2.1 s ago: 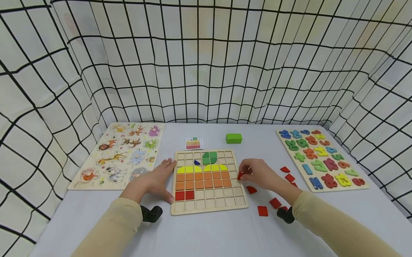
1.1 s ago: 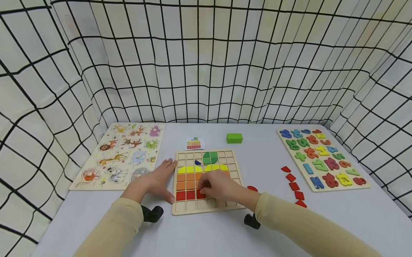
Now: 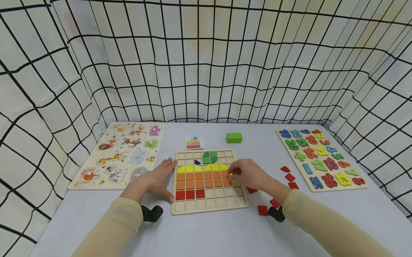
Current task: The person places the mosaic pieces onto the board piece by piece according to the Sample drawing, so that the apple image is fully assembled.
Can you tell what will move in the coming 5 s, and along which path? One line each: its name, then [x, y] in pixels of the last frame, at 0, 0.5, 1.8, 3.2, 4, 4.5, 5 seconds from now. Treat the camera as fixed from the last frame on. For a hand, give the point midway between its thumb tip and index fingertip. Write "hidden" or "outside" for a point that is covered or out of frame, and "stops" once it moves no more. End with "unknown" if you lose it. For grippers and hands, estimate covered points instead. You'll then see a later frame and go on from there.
red square tile: [290, 178] [290, 178] [235, 178] [210, 193] stops
red square tile: [293, 186] [293, 186] [293, 186] [293, 186] [293, 186] [291, 183] [262, 177]
right hand: [221, 176] [271, 169] [228, 177] [213, 184] [280, 182] [279, 184] [254, 176]

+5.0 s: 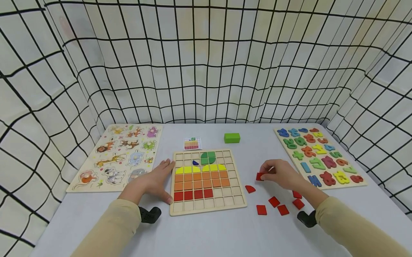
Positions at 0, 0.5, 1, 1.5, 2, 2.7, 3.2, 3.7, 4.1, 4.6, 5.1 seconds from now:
red square tile: [260, 176] [223, 190] [218, 192] stops
red square tile: [274, 202] [274, 202] [274, 202] [274, 202] [274, 202] [273, 201] [272, 201] [247, 191] [228, 191] stops
right hand: [252, 176] [216, 186] [210, 188] [212, 188] [247, 183] [261, 200] [261, 201] [239, 189] [220, 188] [218, 189] [223, 186]

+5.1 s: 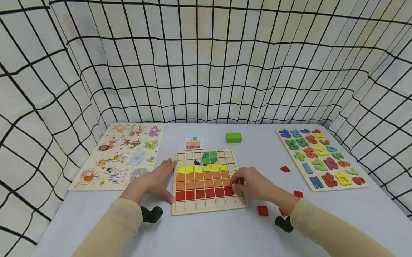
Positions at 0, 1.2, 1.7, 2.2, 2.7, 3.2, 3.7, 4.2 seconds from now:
red quarter-circle tile: hidden [253, 184] [222, 189] [187, 204] [180, 205] stops
right hand: [225, 186] [242, 183] [214, 186] [180, 200] [171, 202] [172, 203] [170, 207] [181, 200]

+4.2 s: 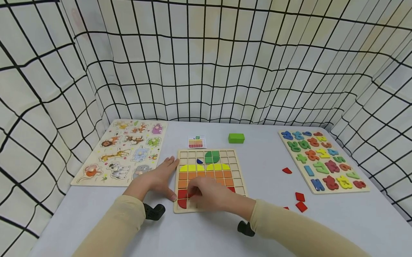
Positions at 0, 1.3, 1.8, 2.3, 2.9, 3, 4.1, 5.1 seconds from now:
red square tile: hidden [265, 211] [232, 201] [198, 201] [193, 203] stops
right hand: [183, 198] [254, 212] [225, 199] [191, 199] [184, 201] [184, 201] [256, 187] [268, 210]

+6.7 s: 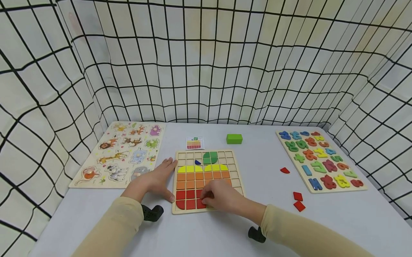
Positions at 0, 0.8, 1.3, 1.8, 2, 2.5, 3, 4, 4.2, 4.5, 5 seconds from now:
red square tile: [297, 196] [297, 196] [297, 196] [297, 196] [298, 196] [298, 195] [294, 194] [214, 202] stops
right hand: [193, 200] [193, 201] [198, 196] [226, 188] [251, 186] [289, 195] [285, 194] [207, 198] stops

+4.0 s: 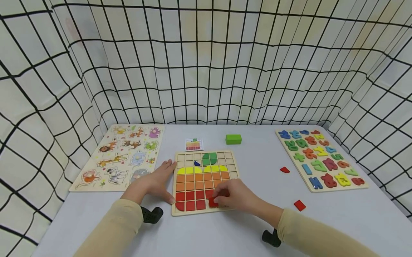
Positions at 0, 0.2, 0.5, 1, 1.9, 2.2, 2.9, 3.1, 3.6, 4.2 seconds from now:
red square tile: [300, 206] [300, 206] [300, 206] [300, 206] [300, 206] [299, 205] [263, 197] [243, 198] [221, 203] [221, 203]
right hand: [206, 199] [204, 200] [204, 201] [204, 201] [284, 199] [289, 205] [254, 196] [236, 195] [214, 198] [214, 199]

